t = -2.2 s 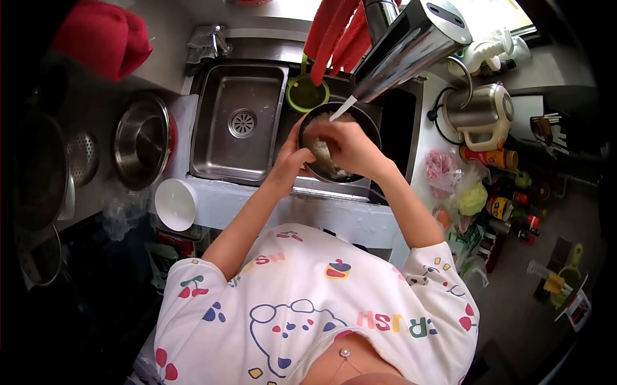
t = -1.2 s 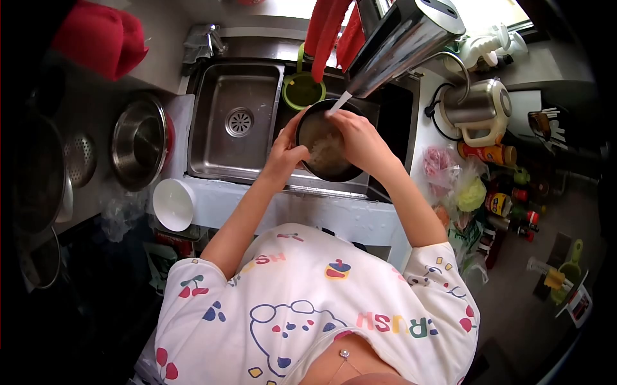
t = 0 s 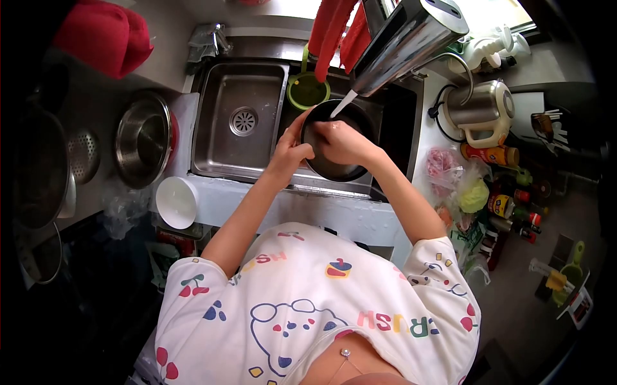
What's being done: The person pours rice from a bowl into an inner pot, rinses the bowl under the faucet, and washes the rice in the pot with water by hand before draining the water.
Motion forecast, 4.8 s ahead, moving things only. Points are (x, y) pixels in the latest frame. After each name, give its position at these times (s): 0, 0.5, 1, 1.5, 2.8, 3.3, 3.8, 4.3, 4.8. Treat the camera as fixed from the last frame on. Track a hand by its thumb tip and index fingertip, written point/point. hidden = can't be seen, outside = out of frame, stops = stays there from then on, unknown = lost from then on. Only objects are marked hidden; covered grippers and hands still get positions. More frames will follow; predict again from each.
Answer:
rice cooker inner pot: (339, 141) (340, 138) (340, 139) (341, 136) (328, 125) (321, 123) (326, 128) (325, 128) (332, 131)
left hand: (308, 151)/(313, 111) (310, 152)/(315, 110) (311, 151)/(315, 112) (314, 146)/(316, 105) (300, 139)/(300, 98) (293, 138)/(293, 100) (298, 142)/(299, 102) (297, 142)/(296, 102) (304, 144)/(305, 107)
right hand: (322, 143)/(317, 138) (342, 129)/(339, 117) (326, 137)/(325, 129) (324, 121)/(333, 126) (323, 86)/(313, 98) (318, 82)/(315, 105) (344, 85)/(319, 108) (322, 119)/(312, 113) (323, 117)/(322, 121)

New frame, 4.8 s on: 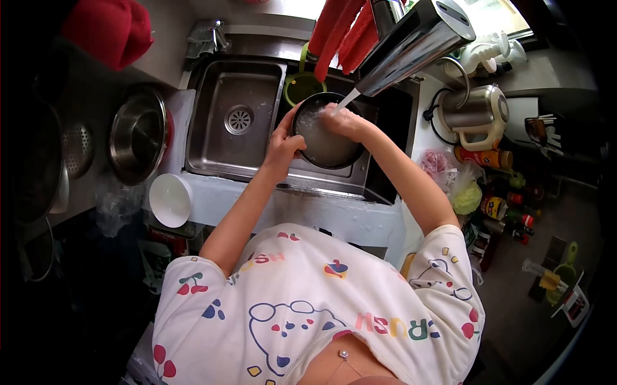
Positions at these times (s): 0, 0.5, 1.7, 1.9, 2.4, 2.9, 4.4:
rice cooker inner pot: (330, 131) (329, 129) (333, 130) (331, 128) (325, 126) (325, 121) (332, 154)
left hand: (302, 142)/(303, 106) (300, 142)/(302, 104) (301, 144)/(306, 105) (302, 142)/(303, 102) (295, 140)/(296, 100) (297, 134)/(296, 97) (300, 159)/(309, 126)
right hand: (321, 117)/(320, 121) (329, 145)/(315, 140) (339, 153)/(325, 151) (350, 140)/(334, 133) (311, 84)/(316, 108) (326, 105)/(328, 101) (362, 151)/(350, 147)

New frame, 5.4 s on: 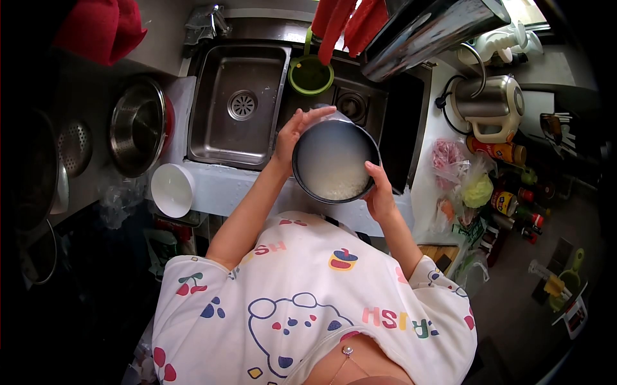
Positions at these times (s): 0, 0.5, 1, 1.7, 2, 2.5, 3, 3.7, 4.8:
rice cooker inner pot: (336, 161) (334, 165) (334, 167) (328, 167) stops
left hand: (301, 108)/(334, 111) (298, 109)/(335, 119) (296, 107)/(334, 121) (289, 108)/(328, 120) (286, 109)/(325, 122) stops
right hand: (367, 163)/(362, 149) (372, 161)/(354, 156) (373, 166)/(353, 161) (350, 179)/(352, 164) (351, 179)/(348, 164) (352, 179)/(347, 162) (355, 175)/(348, 165) (355, 173)/(347, 173) (360, 169)/(345, 171)

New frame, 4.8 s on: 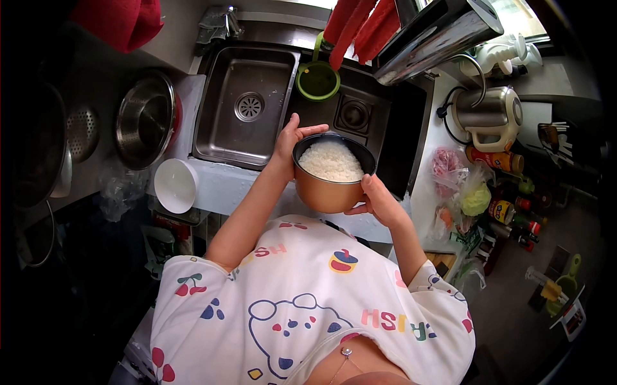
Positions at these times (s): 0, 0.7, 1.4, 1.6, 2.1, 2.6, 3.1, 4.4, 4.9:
rice cooker inner pot: (334, 172) (335, 171) (350, 133) (350, 131) (349, 129) (355, 134) (352, 133) (351, 126) (348, 129)
left hand: (295, 112)/(328, 128) (298, 114)/(328, 128) (317, 130)/(331, 97) (315, 125)/(333, 90) (318, 124)/(336, 91) (326, 127)/(345, 93) (323, 125)/(342, 91) (320, 118)/(335, 87) (319, 122)/(335, 89)
right hand: (364, 171)/(349, 174) (364, 170)/(350, 175) (390, 65)/(381, 57) (374, 52)/(373, 50) (368, 108)/(359, 98) (356, 126)/(336, 110) (357, 153)/(340, 147) (337, 149)/(324, 140) (358, 118)/(353, 111)

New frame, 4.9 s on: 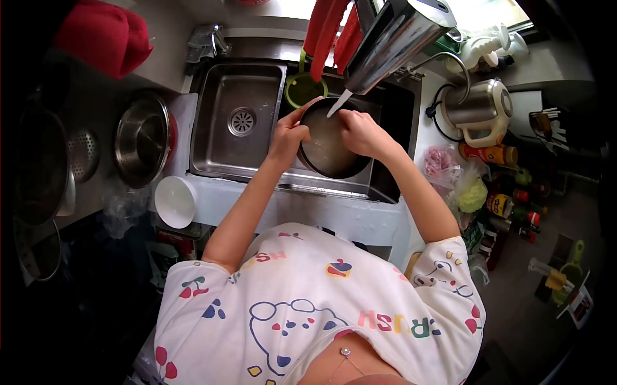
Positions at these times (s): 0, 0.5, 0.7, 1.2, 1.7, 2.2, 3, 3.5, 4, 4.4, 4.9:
rice cooker inner pot: (335, 138) (334, 140) (335, 136) (338, 134) (334, 132) (334, 132) (333, 128) (330, 132) (322, 122) (319, 123) (331, 127)
left hand: (306, 133)/(319, 100) (303, 137)/(319, 105) (305, 135)/(319, 101) (311, 128)/(322, 97) (305, 129)/(315, 97) (306, 129)/(314, 96) (303, 129)/(308, 97) (302, 129)/(307, 98) (292, 124)/(300, 92) (289, 125)/(297, 91) (303, 121)/(316, 93)
right hand: (343, 126)/(339, 120) (322, 132)/(314, 129) (341, 157)/(323, 151) (319, 122)/(316, 123) (349, 156)/(336, 154) (320, 123)/(319, 126) (338, 121)/(334, 118) (329, 149)/(312, 144) (317, 88)/(302, 102) (328, 121)/(326, 114) (361, 118)/(352, 118)

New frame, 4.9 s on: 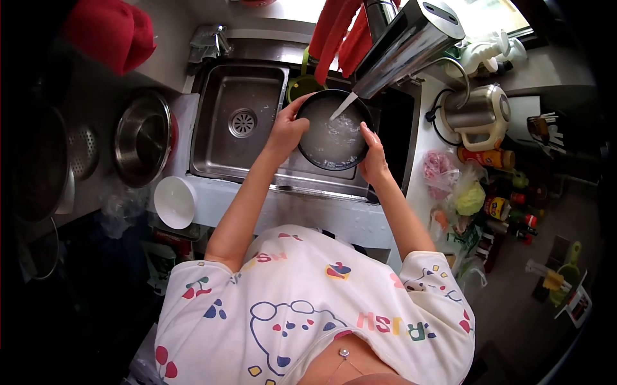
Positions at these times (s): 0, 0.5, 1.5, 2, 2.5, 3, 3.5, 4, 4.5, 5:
rice cooker inner pot: (334, 130) (333, 138) (318, 126) (320, 128) (325, 132) (327, 145) (329, 142) (335, 146) (332, 141) (331, 141)
left hand: (307, 123)/(320, 95) (367, 100)/(363, 109) (287, 135)/(291, 110) (291, 136)/(293, 108) (299, 139)/(298, 109) (301, 152)/(304, 122) (303, 149)/(302, 118) (308, 151)/(311, 118) stops
right hand: (363, 121)/(354, 121) (361, 130)/(355, 130) (362, 79)/(359, 74) (345, 72)/(348, 62) (332, 121)/(335, 116) (325, 134)/(319, 132) (346, 153)/(328, 146) (334, 132)/(332, 128) (341, 163)/(318, 155) (340, 138)/(334, 127)

